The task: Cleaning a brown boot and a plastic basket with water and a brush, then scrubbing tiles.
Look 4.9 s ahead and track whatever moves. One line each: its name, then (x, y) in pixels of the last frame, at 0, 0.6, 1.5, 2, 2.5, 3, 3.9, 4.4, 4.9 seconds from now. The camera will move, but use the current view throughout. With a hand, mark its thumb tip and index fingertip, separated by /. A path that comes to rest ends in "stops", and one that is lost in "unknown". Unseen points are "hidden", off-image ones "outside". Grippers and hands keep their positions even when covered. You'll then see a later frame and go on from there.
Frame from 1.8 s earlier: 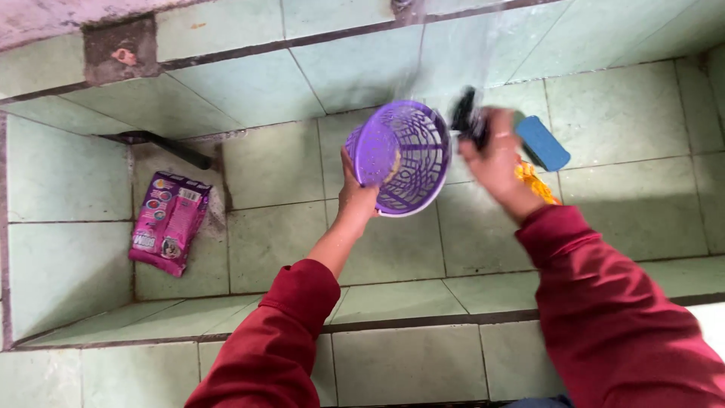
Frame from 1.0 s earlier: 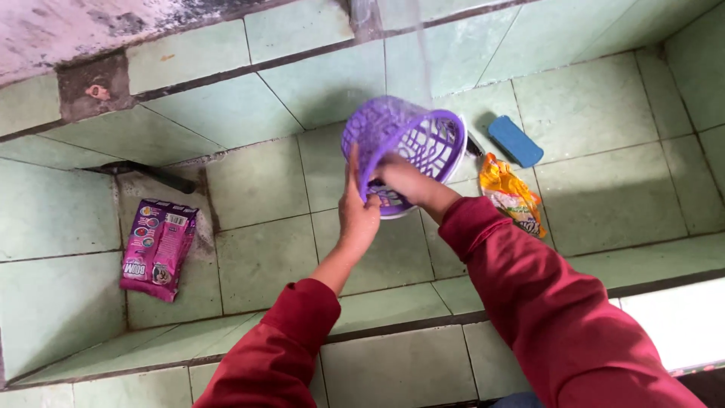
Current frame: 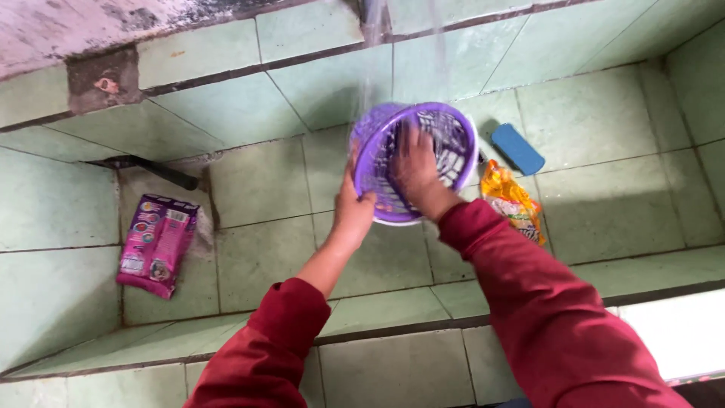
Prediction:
purple plastic basket: (413, 162) (405, 155) (379, 144) (405, 160) (393, 145) (412, 164) (384, 160) (380, 193) (386, 212)
black scrubbing cloth: (400, 153) (383, 168) (397, 143) (394, 158) (436, 193) (467, 175) (407, 151) hidden hidden
left hand: (368, 194)/(354, 146) (364, 196)/(351, 140) (356, 183)/(344, 157) (354, 188)/(344, 135) (355, 192)/(357, 145) (369, 176)/(392, 176) (386, 177)/(380, 172) (385, 204)/(390, 198) (388, 213)/(395, 203)
right hand: (396, 167)/(397, 151) (386, 160)/(386, 147) (386, 136)/(382, 131) (391, 183)/(384, 171) (444, 147)/(418, 150) (471, 125)/(444, 133) (401, 143)/(415, 138) (384, 169)/(397, 165) (380, 177)/(395, 179)

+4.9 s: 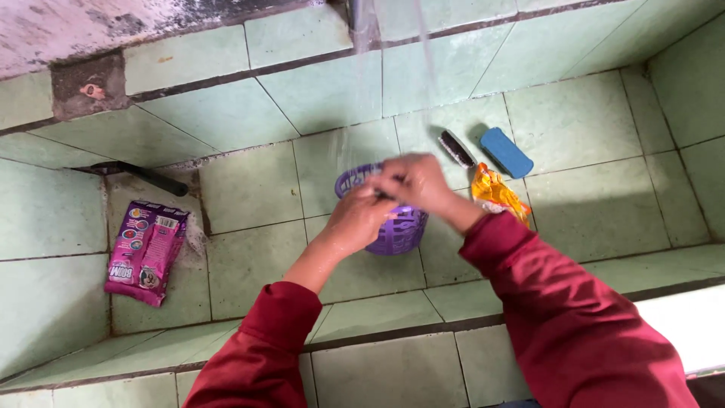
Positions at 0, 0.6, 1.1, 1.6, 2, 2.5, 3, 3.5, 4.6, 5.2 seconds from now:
purple plastic basket: (385, 212) (403, 195) (387, 169) (396, 169) (368, 159) (372, 174) (375, 151) (414, 173) (305, 141) (309, 172)
black scrubbing cloth: hidden (440, 138) (474, 119) (434, 145) (431, 159) (420, 161) (452, 189) hidden (453, 190) (453, 190)
blue plastic scrub brush: (506, 152) (506, 152) (506, 152) (506, 152) (506, 152) (506, 152) (506, 152) (506, 152) (476, 131) (416, 154)
left hand: (387, 213)/(394, 203) (359, 175)/(355, 182) (333, 156)/(339, 167) (347, 164)/(349, 173) (308, 169)/(326, 178) (317, 166)/(326, 181) (339, 160)/(338, 163) (385, 241)/(407, 234) (308, 189)/(298, 177) (370, 208)/(372, 213)
right hand: (379, 177)/(394, 181) (436, 135)/(439, 128) (474, 106)/(475, 103) (432, 132)/(429, 120) (438, 129)/(434, 138) (406, 158)/(413, 158) (438, 161)/(451, 166) (450, 167)/(450, 155) (493, 137)/(483, 132) (428, 174)/(415, 155)

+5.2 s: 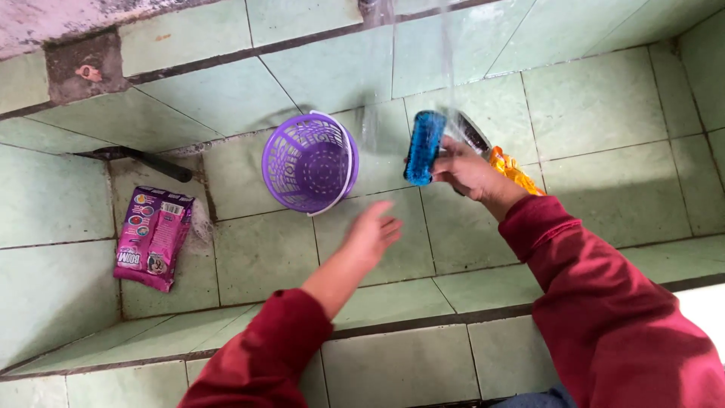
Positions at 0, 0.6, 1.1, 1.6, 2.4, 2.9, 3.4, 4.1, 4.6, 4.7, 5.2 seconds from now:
black scrubbing cloth: (461, 183) (461, 183) (431, 177) (408, 165) (398, 200) (429, 182) (420, 169) (403, 154) (412, 166) (414, 168) (417, 145)
blue plastic scrub brush: (425, 148) (412, 158) (391, 193) (409, 148) (392, 170) stops
left hand: (373, 201)/(376, 207) (404, 190)/(388, 171) (396, 196)/(377, 186) (398, 163)/(415, 153) (391, 161)/(397, 177) (417, 167)/(426, 176) (417, 188)/(397, 149) (423, 178)/(401, 133) (385, 152)/(400, 159) (395, 150)/(409, 160) (339, 144)/(364, 146)
right hand: (434, 166)/(420, 146) (434, 171)/(424, 153) (444, 177)/(439, 166) (396, 169)/(411, 154) (384, 188)/(394, 185) (422, 144)/(431, 153) (437, 157)/(430, 144) (422, 150)/(413, 122) (377, 159)/(390, 156) (400, 126)/(407, 139) (414, 125)/(403, 120)

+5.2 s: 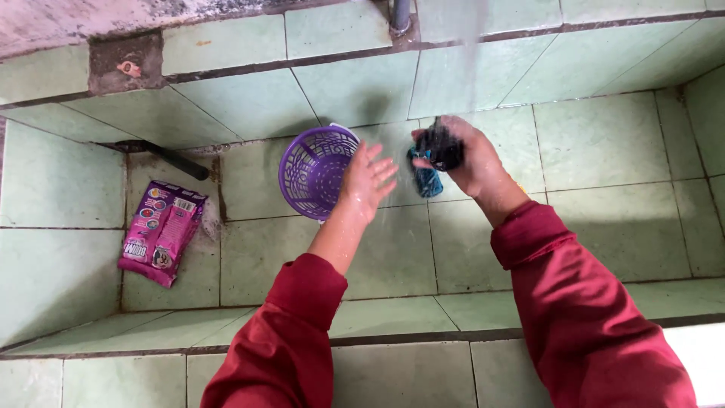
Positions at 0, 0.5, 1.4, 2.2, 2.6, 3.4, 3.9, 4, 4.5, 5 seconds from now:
purple plastic basket: (322, 172) (322, 172) (322, 172) (322, 172) (322, 172) (324, 229) (336, 236) stops
black scrubbing cloth: (442, 146) (437, 151) (443, 164) (383, 163) (332, 166) (339, 250) stops
dark wooden scrub brush: (490, 157) (490, 157) hidden (470, 145) (484, 147) (437, 161) (241, 53) (221, 30) (336, 5) (353, 24)
left hand: (364, 144)/(387, 150) (388, 155)/(407, 163) (427, 157)/(412, 140) (407, 157)/(401, 165) (351, 166)/(340, 166) (372, 216)/(365, 199) (267, 70)/(231, 51) (241, 34)/(211, 24) (346, 37)/outside (361, 53)/(351, 14)
right hand: (438, 129)/(428, 124) (426, 125)/(421, 138) (450, 122)/(442, 137) (473, 138)/(477, 133) (487, 174)/(494, 144) (460, 161)/(432, 161) (444, 192)/(429, 196) (459, 192)/(445, 198) (464, 194)/(451, 200) (457, 195)/(447, 200)

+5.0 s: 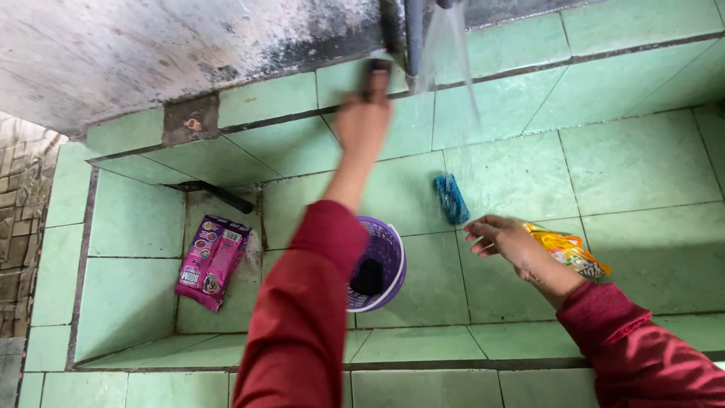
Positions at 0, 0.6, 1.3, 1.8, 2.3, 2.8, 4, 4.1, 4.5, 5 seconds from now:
dark wooden scrub brush: (376, 78) (276, 95) (374, 208) (409, 191) (461, 44) (421, 61) (582, 79) (540, 136) (472, 183) (426, 183)
left hand: (385, 99)/(375, 68) (304, 109)/(289, 110) (367, 205)/(368, 196) (397, 195)/(421, 200) (398, 216)/(408, 213) (397, 211)/(404, 210) (377, 215)/(385, 210) (381, 214)/(387, 207) (377, 221)/(386, 217) (370, 235)/(368, 206)
right hand: (477, 225)/(468, 229) (484, 223)/(473, 226) (585, 36)/(504, 41) (464, 163)/(451, 163) (463, 70)/(478, 54) (447, 70)/(421, 57) (552, 103)/(572, 76) (533, 153)/(546, 123) (496, 193)/(494, 178) (452, 194)/(441, 175)

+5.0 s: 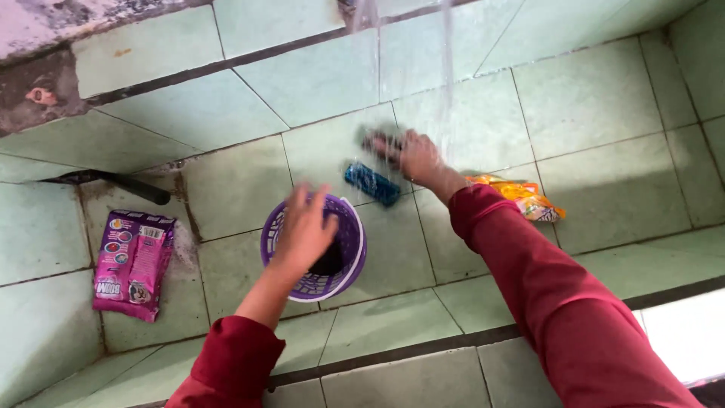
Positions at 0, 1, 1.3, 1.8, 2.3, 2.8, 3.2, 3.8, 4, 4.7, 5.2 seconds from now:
purple plastic basket: (314, 247) (442, 190) (429, 191) (591, 169) (714, 118) stops
black scrubbing cloth: (328, 257) (427, 187) (420, 207) (713, 131) (507, 154) (475, 182) (526, 168) (632, 138) stops
blue plastic scrub brush: (372, 184) (372, 184) (372, 184) (372, 184) (372, 184) (372, 184) (372, 184) (372, 184) (372, 184) (404, 182) (392, 211)
dark wooden scrub brush: (384, 147) (497, 138) (497, 138) (497, 138) (497, 138) (497, 138) (497, 138) (497, 138) (497, 138) (478, 127) (428, 146)
orange and white soap packet: (519, 198) (519, 198) (519, 198) (519, 198) (519, 198) (519, 198) (519, 198) (555, 185) (535, 192) (676, 90) (676, 90)
left hand: (330, 219)/(323, 186) (394, 220)/(383, 165) (390, 219)/(372, 167) (527, 207)/(514, 174) (520, 166)/(503, 124) (484, 208)/(475, 197) (494, 173)/(478, 163) (419, 218)/(402, 191) (416, 216)/(399, 190) (378, 212)/(378, 170) (372, 210)/(369, 190)
right hand: (413, 155)/(399, 136) (439, 218)/(418, 194) (428, 215)/(413, 199) outside/(722, 124) (498, 112)/(503, 123) (461, 201)/(475, 178) (472, 147)/(482, 149) (521, 191)/(522, 187) (533, 200)/(526, 182) (478, 147)/(474, 120) (447, 148)/(418, 124)

